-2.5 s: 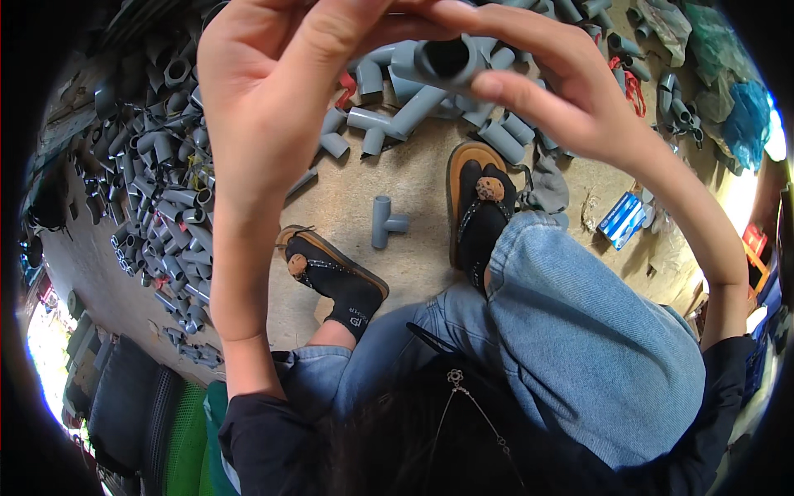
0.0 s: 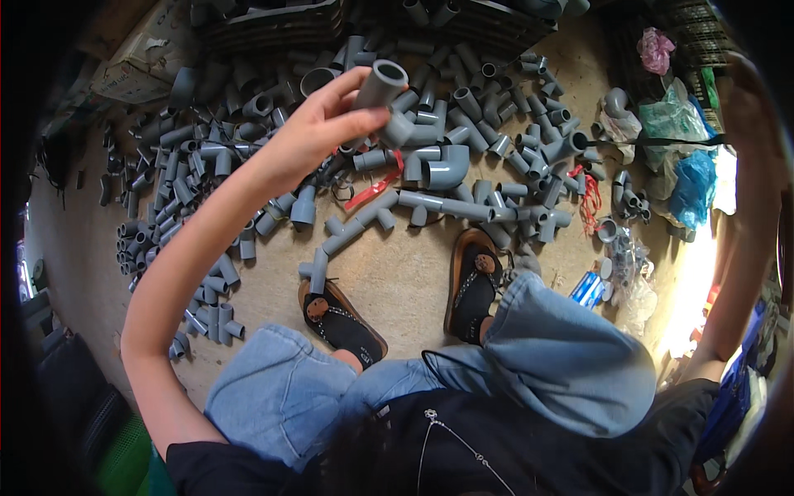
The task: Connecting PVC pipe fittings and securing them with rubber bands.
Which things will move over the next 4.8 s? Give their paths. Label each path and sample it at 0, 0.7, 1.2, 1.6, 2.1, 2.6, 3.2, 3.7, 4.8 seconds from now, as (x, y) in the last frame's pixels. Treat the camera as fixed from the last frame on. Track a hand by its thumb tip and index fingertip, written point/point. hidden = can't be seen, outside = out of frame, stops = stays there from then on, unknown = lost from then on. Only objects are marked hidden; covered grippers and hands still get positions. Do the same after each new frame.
grey PVC tee fitting: (386, 99) (439, 144) (451, 167) (464, 143) (468, 166) (481, 174) (481, 201) (527, 191) (527, 191)
dark rubber strip: hidden (517, 123) (509, 171) (509, 133) (467, 150) (427, 168) (545, 259) (520, 212) (515, 209)
left hand: (378, 118)/(391, 90) (438, 168)/(454, 132) (459, 183)/(451, 152) (449, 150)/(443, 130) (438, 153)/(434, 155) (444, 167)/(443, 164) (533, 263)/(526, 252) (446, 147)/(444, 141) (463, 127)/(468, 112)

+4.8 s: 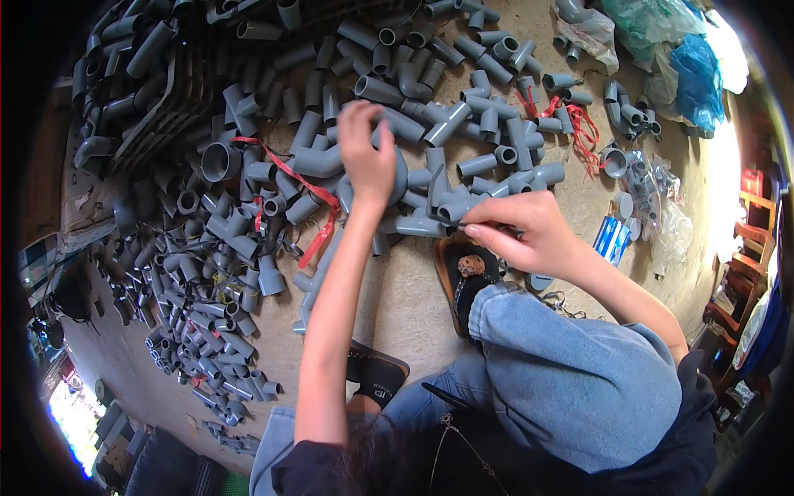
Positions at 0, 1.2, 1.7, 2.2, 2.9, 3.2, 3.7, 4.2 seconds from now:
grey PVC tee fitting: hidden (389, 144) (409, 151) (399, 162) (395, 162) (397, 166) (421, 183) (428, 188)
dark rubber strip: (462, 226) (495, 174) (483, 142) (471, 172) (457, 170) (468, 187) hidden hidden
left hand: (381, 122)/(376, 103) (354, 186)/(368, 118) (409, 197)/(380, 129) (409, 192)/(353, 144) (411, 183)/(375, 157) (413, 189)/(371, 159) (432, 205)/(415, 178) (428, 208)/(433, 186)
right hand: (475, 231)/(473, 226) (552, 191)/(528, 212) (545, 169)/(526, 192) (489, 180)/(488, 181) (492, 183)/(488, 172) (491, 194)/(492, 185) (477, 182)/(470, 172) (484, 184)/(470, 155)

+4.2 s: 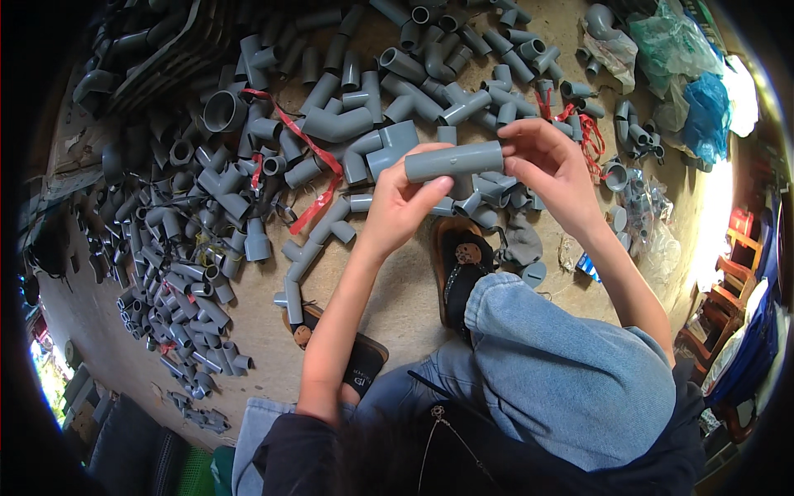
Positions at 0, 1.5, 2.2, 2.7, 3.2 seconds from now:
grey PVC tee fitting: (454, 164) (497, 158) hidden hidden hidden
grey PVC tee fitting: hidden hidden (381, 195) (528, 152) (530, 279)
dark rubber strip: hidden hidden (400, 286) (512, 197) (670, 199)
left hand: (451, 183)/(458, 163) (448, 163)/(451, 143) (373, 366)/(369, 353) (539, 212)/(503, 192) (523, 311)/(544, 289)
right hand: (510, 170)/(500, 139) (520, 162)/(511, 143) (438, 237)/(430, 209) (522, 216)/(516, 206) (664, 238)/(657, 235)

